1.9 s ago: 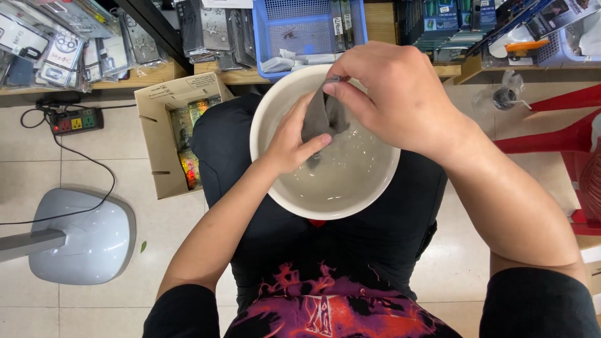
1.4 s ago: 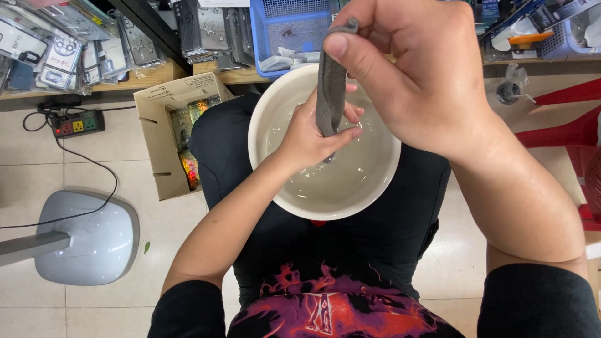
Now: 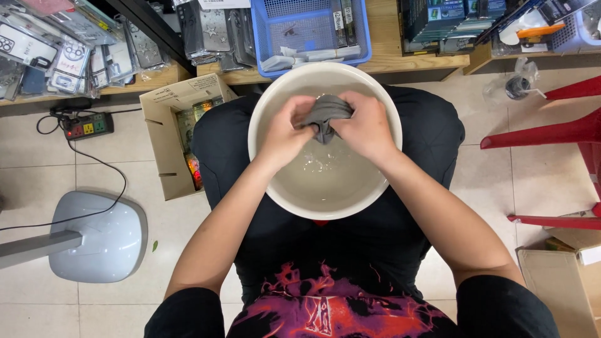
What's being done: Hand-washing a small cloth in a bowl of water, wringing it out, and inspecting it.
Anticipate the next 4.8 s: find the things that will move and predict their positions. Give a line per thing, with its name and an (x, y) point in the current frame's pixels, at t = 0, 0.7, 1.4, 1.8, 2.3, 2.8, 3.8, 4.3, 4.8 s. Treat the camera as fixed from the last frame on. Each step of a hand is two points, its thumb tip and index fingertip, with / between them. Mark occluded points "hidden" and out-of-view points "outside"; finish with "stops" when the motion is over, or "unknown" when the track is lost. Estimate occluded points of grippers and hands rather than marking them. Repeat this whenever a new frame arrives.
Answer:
small gray cloth: (326, 115) (317, 111) (345, 151) hidden hidden hidden hidden (319, 131) hidden
left hand: (317, 129)/(315, 98) (310, 98)/(308, 89) (344, 136)/(347, 105) (306, 125)/(308, 131) (314, 140)/(316, 142) (313, 136)/(324, 109) (323, 147)/(314, 145) (308, 152)/(317, 117) (310, 127)/(310, 131)
right hand: (337, 117)/(332, 106) (295, 124)/(302, 106) (319, 164)/(318, 150) (314, 137)/(318, 129) (322, 124)/(320, 122) (317, 156)/(327, 153) (316, 115)/(319, 117) (327, 143)/(331, 141) (314, 166)/(328, 153)

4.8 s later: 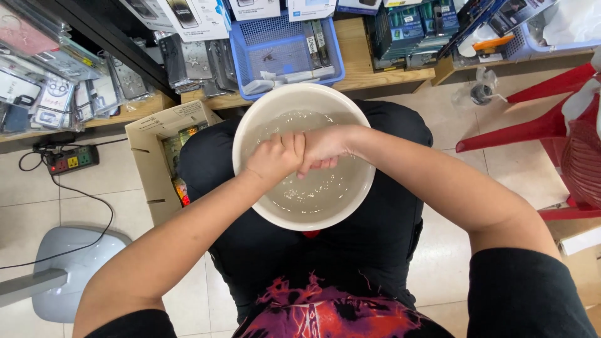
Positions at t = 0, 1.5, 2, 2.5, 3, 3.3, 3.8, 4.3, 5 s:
small gray cloth: hidden (289, 122) (302, 132) (291, 130) (279, 128) (277, 113) (294, 105) (298, 121) (324, 107)
left hand: (291, 141)/(292, 144) (308, 136)/(283, 135) (293, 155)/(297, 120) (289, 138)/(291, 142) (291, 143)/(281, 143) (296, 134)/(282, 137) (300, 129)/(282, 126) (288, 123)/(287, 132) (316, 145)/(315, 86)
right hand: (298, 177)/(309, 164) (295, 88)/(309, 112) (303, 141)/(315, 138) (302, 170)/(318, 161) (295, 110)/(296, 117) (278, 78)/(301, 104) (302, 113)/(311, 105) (296, 135)/(300, 115) unknown

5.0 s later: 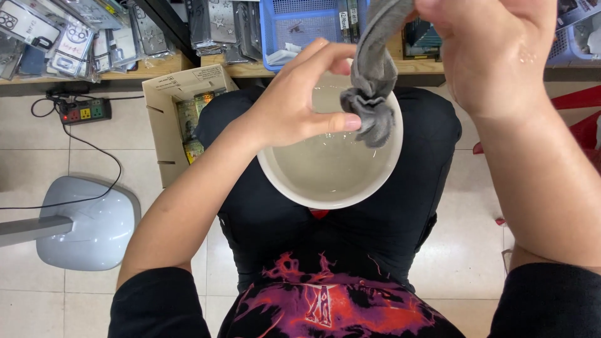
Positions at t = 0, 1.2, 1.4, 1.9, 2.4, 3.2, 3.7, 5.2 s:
small gray cloth: (373, 80) (327, 114) (305, 98) (381, 133) (337, 137) (389, 98) (224, 129) (247, 96)
white plastic bowl: (329, 137) (329, 137) (329, 137) (329, 137) (329, 137) (329, 137) (329, 137) (383, 43)
left hand: (358, 120)/(366, 57) (383, 104)/(387, 88) (387, 123)/(387, 99) (398, 153)/(389, 109) (365, 98)/outside (350, 146)/(346, 91) (169, 90)/(186, 78) (248, 46)/(297, 26)

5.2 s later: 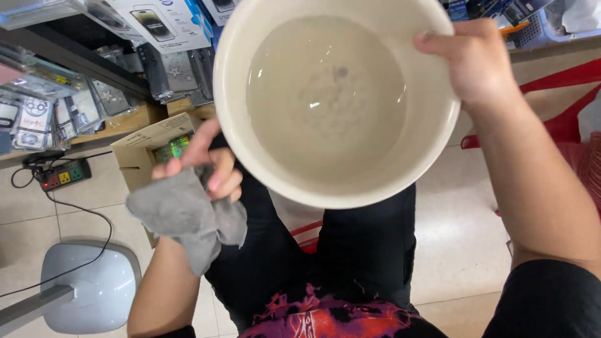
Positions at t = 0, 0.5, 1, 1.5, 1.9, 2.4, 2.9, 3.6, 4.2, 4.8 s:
small gray cloth: (188, 214) (193, 150) (199, 155) (212, 138) (220, 130) (244, 130) (261, 114) (277, 72) (271, 49) (276, 39)
white plastic bowl: (336, 94) (451, 74) (424, 129) (426, 125) (435, 120) (428, 91) stops
left hand: (177, 165)/(232, 118) (171, 92)/(198, 69) (174, 106)/(199, 87) (182, 98)/(209, 78) (187, 85)/(217, 65) (204, 78)/(241, 64) (240, 52)/(286, 44) (249, 46)/(251, 38) outside/(244, 20) (205, 20)/(216, 23)
right hand: (414, 45)/(425, 57) (505, 104)/(510, 102) (432, 170)/(437, 167) (420, 164)/(425, 161) (431, 154)/(428, 155) (496, 136)/(491, 129) (298, 58)/(289, 54) (318, 37)/(289, 21) outside (332, 18)/(323, 3)

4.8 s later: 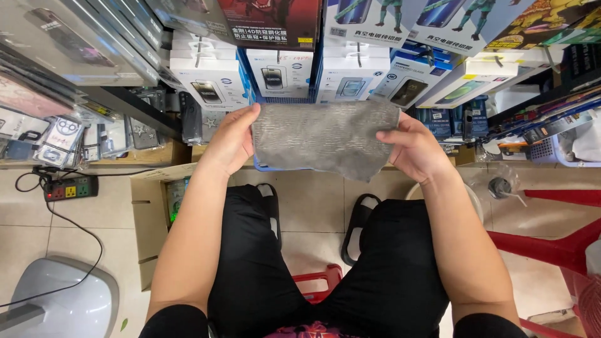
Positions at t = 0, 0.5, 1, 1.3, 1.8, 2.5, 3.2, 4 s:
small gray cloth: (324, 138) (345, 134) (335, 136) (331, 123) (326, 151) (329, 140) (345, 155) (300, 139)
left hand: (265, 112)/(272, 112) (251, 115)/(253, 120) (250, 107)/(249, 122) (252, 111)/(254, 122) (309, 162)/(315, 125) (298, 129)/(295, 122) (339, 160)/(344, 127) (264, 103)/(262, 102)
right hand: (378, 133)/(372, 117) (413, 133)/(412, 131) (420, 124)/(418, 127) (419, 129)/(410, 122) (351, 154)/(348, 130) (353, 146)/(355, 145) (346, 151)/(350, 134) (358, 152)/(355, 149)

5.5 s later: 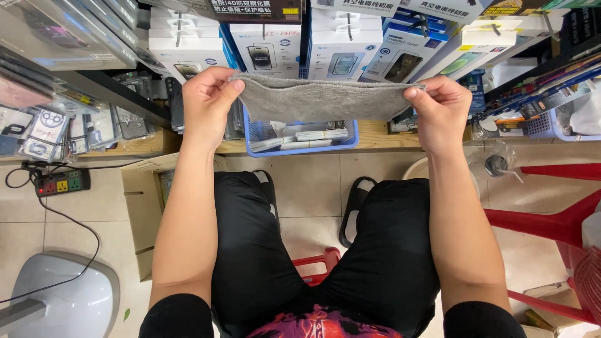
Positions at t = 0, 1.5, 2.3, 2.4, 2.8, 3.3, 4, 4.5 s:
small gray cloth: (324, 100) (325, 100) (328, 108) (327, 113) (328, 134) (326, 136) (308, 129) (295, 131)
left hand: (241, 79)/(239, 75) (241, 78)/(235, 79) (252, 77)/(250, 82) (261, 81)/(258, 87) (328, 124)/(320, 120) (330, 132)/(321, 122) (303, 122)/(297, 110) (290, 127)/(285, 114)
right hand: (407, 88)/(415, 89) (416, 88)/(425, 95) (411, 80)/(414, 86) (401, 86)/(401, 91) (328, 125)/(331, 123) (330, 131)/(328, 125) (330, 139)/(329, 126) (326, 141)/(331, 130)

